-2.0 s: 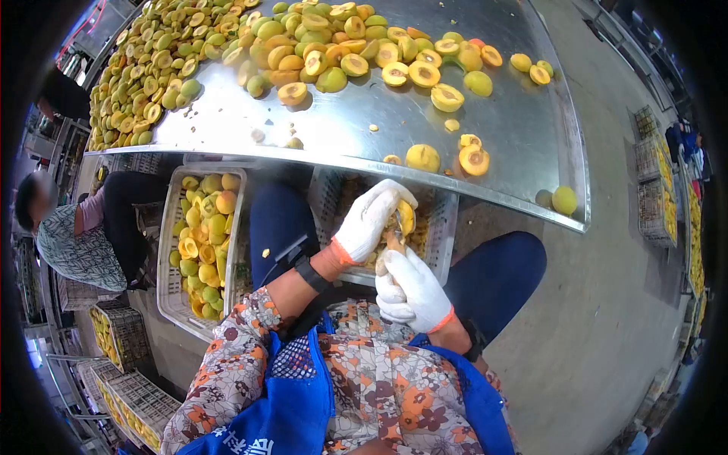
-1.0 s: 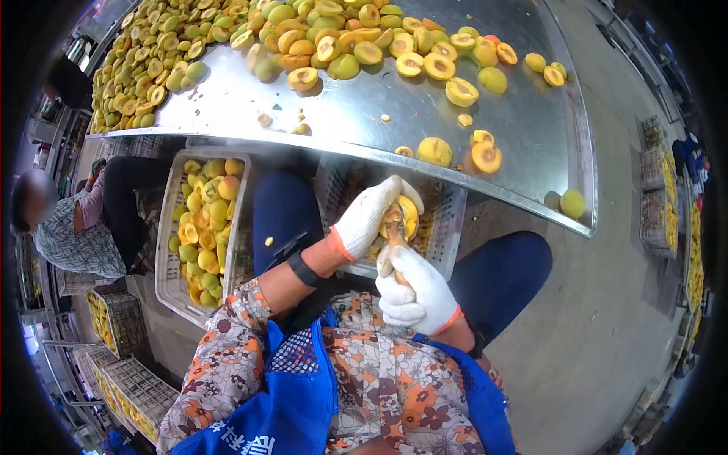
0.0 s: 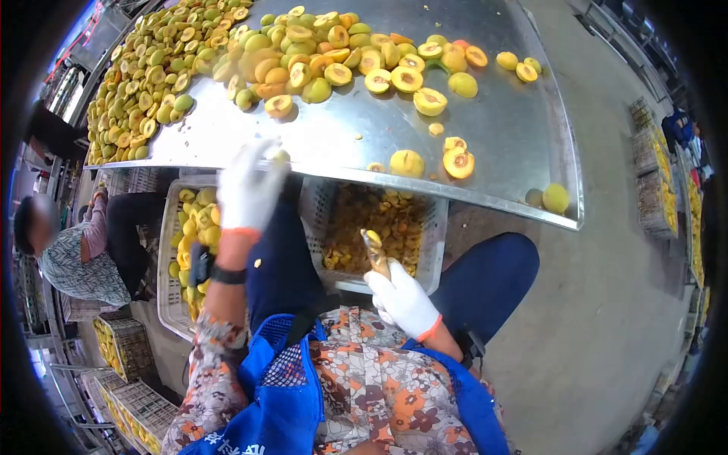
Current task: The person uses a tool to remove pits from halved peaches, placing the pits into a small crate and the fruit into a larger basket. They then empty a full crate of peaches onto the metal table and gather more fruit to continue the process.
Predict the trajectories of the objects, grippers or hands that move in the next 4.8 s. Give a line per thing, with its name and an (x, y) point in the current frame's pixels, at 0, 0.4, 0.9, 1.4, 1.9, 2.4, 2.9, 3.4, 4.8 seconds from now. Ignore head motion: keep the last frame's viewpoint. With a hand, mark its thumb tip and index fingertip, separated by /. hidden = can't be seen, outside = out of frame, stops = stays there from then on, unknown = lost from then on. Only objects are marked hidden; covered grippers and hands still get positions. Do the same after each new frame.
wooden-handled pitting tool: (377, 255) (391, 262) (392, 252) (384, 241) (388, 249) (381, 253) (393, 266) (399, 276) (409, 262)
yellow-orange peach half: (406, 164) (405, 157) (367, 172) (365, 217) (372, 224) (390, 228) hidden hidden hidden
orange-blushed peach half: (458, 163) (458, 163) (458, 163) (458, 163) (458, 163) (458, 163) (458, 163) (467, 167) (409, 212)
left hand: (284, 165)/(273, 144) (415, 161)/(411, 142) (347, 154)/(378, 151) (344, 194)/(385, 201) (362, 194)/(391, 199) (374, 203)/(397, 214) (212, 193)/(198, 190) (469, 171)/(475, 147) (403, 203)/(416, 204)
right hand: (372, 277)/(373, 279) (386, 285)/(390, 273) (384, 276)/(395, 262) (375, 276)/(372, 259) (372, 279)/(376, 264) (383, 273)/(376, 289) (387, 286)/(391, 293) (391, 289)/(401, 274) (392, 275)/(389, 266)

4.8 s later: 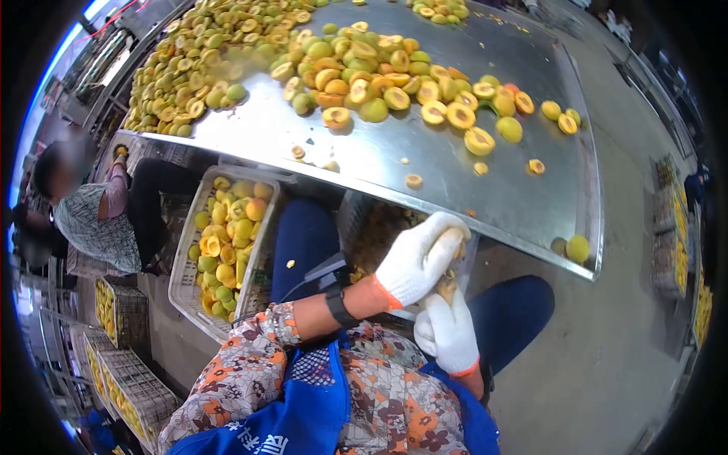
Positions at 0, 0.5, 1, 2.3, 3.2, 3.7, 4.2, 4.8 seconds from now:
wooden-handled pitting tool: (446, 289) (433, 283) (401, 284) (392, 277) (407, 267) (408, 273) (413, 293) (445, 318)
orange-blushed peach half: (456, 243) (445, 250) (411, 259) hidden hidden hidden hidden hidden
golden peach half: (336, 117) (336, 117) (336, 117) (357, 124) (379, 236) (401, 235) (421, 260) (464, 303)
left hand: (454, 235)/(464, 237) (445, 236)/(451, 241) (413, 236)/(422, 251) (360, 132)/(356, 124) (367, 194)/(394, 217) (398, 215)/(407, 222) (418, 240)/(427, 239) (456, 274)/(470, 267)
right hand: (429, 298)/(427, 289) (428, 295)/(419, 306) (408, 297)/(395, 313) (385, 304)/(399, 287) (394, 293)/(406, 277) (395, 287)/(412, 272) (404, 305)/(400, 304) (434, 338)/(452, 326)

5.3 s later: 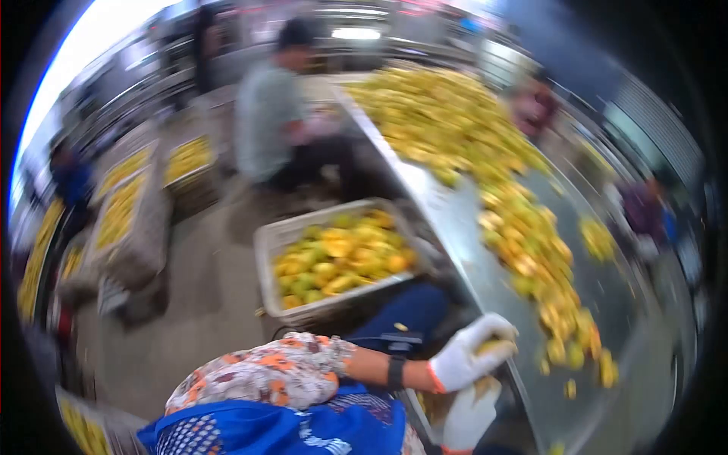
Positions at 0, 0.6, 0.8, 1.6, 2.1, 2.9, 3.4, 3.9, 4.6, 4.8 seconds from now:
wooden-handled pitting tool: (481, 388) (415, 331) (406, 331) (370, 352) (406, 358) (429, 364) (432, 379) (446, 364) (456, 388) (451, 390)
golden peach half: (491, 346) (393, 300) (382, 301) (334, 320) (376, 324) (422, 349) (447, 361) (435, 318) hidden hidden
left hand: (507, 351)/(509, 338) (411, 293)/(406, 287) (399, 292)/(394, 285) (344, 316)/(346, 305) (388, 325)/(394, 318) (446, 325)/(447, 328) (463, 357)/(457, 366) (430, 286)/(446, 299) (464, 245)/(465, 227) (530, 279)/(540, 263)
right hand: (475, 378)/(483, 377) (400, 338)/(410, 324) (392, 338)/(403, 324) (353, 362)/(371, 342) (387, 376)/(393, 351) (428, 369)/(415, 381) (437, 384)/(416, 394) (453, 379)/(428, 387) (447, 397)/(444, 400) (443, 398)/(439, 402)

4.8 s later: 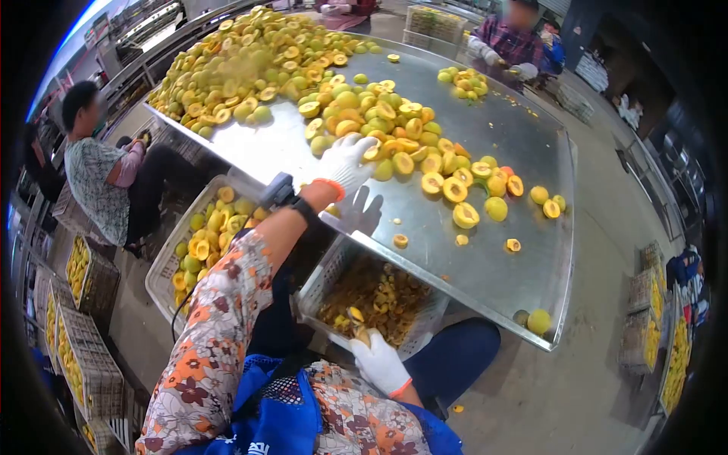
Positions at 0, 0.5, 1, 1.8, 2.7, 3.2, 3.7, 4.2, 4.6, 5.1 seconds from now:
wooden-handled pitting tool: (358, 326) (372, 327) (371, 322) (375, 330) (376, 325) (371, 325) (370, 335) (372, 322) (386, 327) (386, 324)
heap of halved peaches: (381, 127) (395, 121) (395, 124) (405, 160) (413, 191) (426, 197) (425, 219) (433, 218) (428, 210) (428, 210)
left hand: (371, 164)/(374, 141) (399, 185)/(398, 177) (376, 148)/(374, 134) (384, 115)/(380, 109) (356, 103)/(346, 94) (402, 168)/(416, 158) (452, 129)/(451, 114) (446, 172)/(459, 162) (467, 159)/(473, 149) (461, 163)/(460, 150)
right hand: (352, 341)/(359, 343) (364, 342)/(368, 345) (362, 333)/(369, 337) (366, 339)/(369, 330) (363, 326)/(372, 322) (356, 330)/(371, 324) (362, 332)/(366, 334) (363, 328)/(372, 334) (377, 326)/(381, 337) (375, 333)/(387, 333)

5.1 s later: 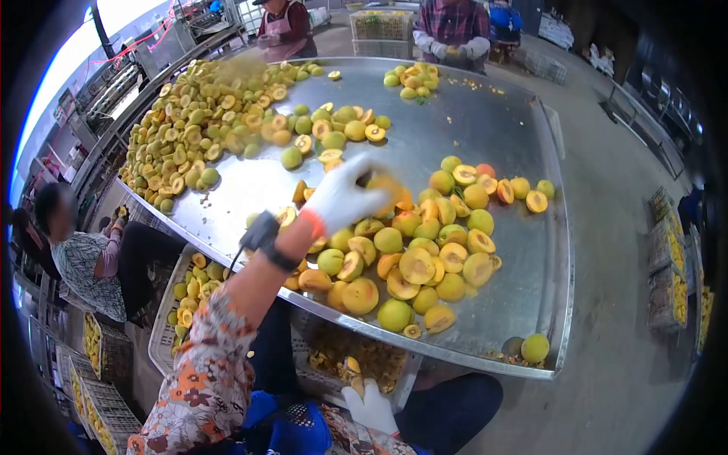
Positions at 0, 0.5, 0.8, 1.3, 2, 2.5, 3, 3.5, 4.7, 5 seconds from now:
wooden-handled pitting tool: (355, 378) (338, 375) (321, 372) (289, 373) (289, 385) (270, 384) (317, 375) (311, 367) (302, 357) (306, 365)
deep yellow peach half: (384, 189) (285, 357) (261, 357) (239, 358) (269, 370) (252, 347) hidden hidden hidden hidden
dark orange peach half: (291, 268) (291, 268) (291, 268) (291, 268) (291, 268) (291, 268) (291, 268) (276, 271) (292, 333) (301, 342)
left hand: (384, 196)/(383, 177) (291, 337)/(301, 323) (261, 317)/(274, 315) (251, 329)/(264, 331) (289, 344)/(301, 353) (253, 301)/(274, 318) (244, 276)/(236, 270) (269, 286)/(261, 279) (276, 314)/(282, 311) (277, 317)/(286, 315)
right hand: (342, 391)/(359, 385) (322, 399)/(332, 383) (304, 392)/(314, 382) (277, 386)/(295, 376) (286, 398)/(280, 403) (276, 400)/(268, 408) (311, 391)/(313, 393) (299, 384)/(305, 379) (287, 371)/(307, 358) (293, 376)/(314, 366)

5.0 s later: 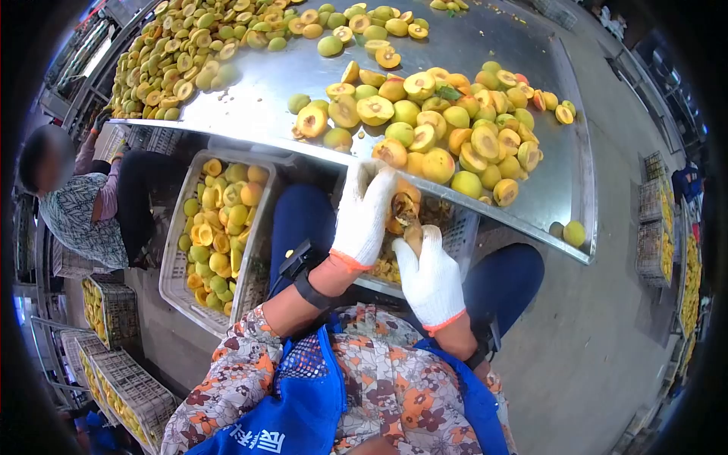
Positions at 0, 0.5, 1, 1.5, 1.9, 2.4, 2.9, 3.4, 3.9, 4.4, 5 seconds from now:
wooden-handled pitting tool: (411, 231) (412, 243) (413, 246) (416, 244) (416, 245) (413, 242) (412, 247) (408, 259) (401, 263) (396, 256) (376, 276)
dark orange peach half: (403, 205) (410, 207) (414, 209) (413, 206) (413, 207) (408, 214) (409, 217) (416, 227) (412, 238) (408, 235) (387, 247)
left hand: (381, 175)/(385, 176) (399, 186)/(394, 182) (399, 189)/(394, 183) (414, 196)/(409, 186) (411, 201)/(407, 191) (393, 183)/(400, 189) (387, 193)/(396, 187) (410, 203)/(415, 202) (415, 219)/(416, 214) (417, 218)/(420, 214) (394, 229)/(396, 223)
right hand: (397, 247)/(417, 232) (398, 258)/(413, 241) (400, 259)/(417, 245) (397, 261)/(409, 240) (399, 257)/(414, 238) (398, 259)/(412, 244) (399, 262)/(418, 246) (395, 273)/(403, 261) (395, 280)/(393, 287) (396, 271)/(388, 283) (388, 277)/(373, 299)

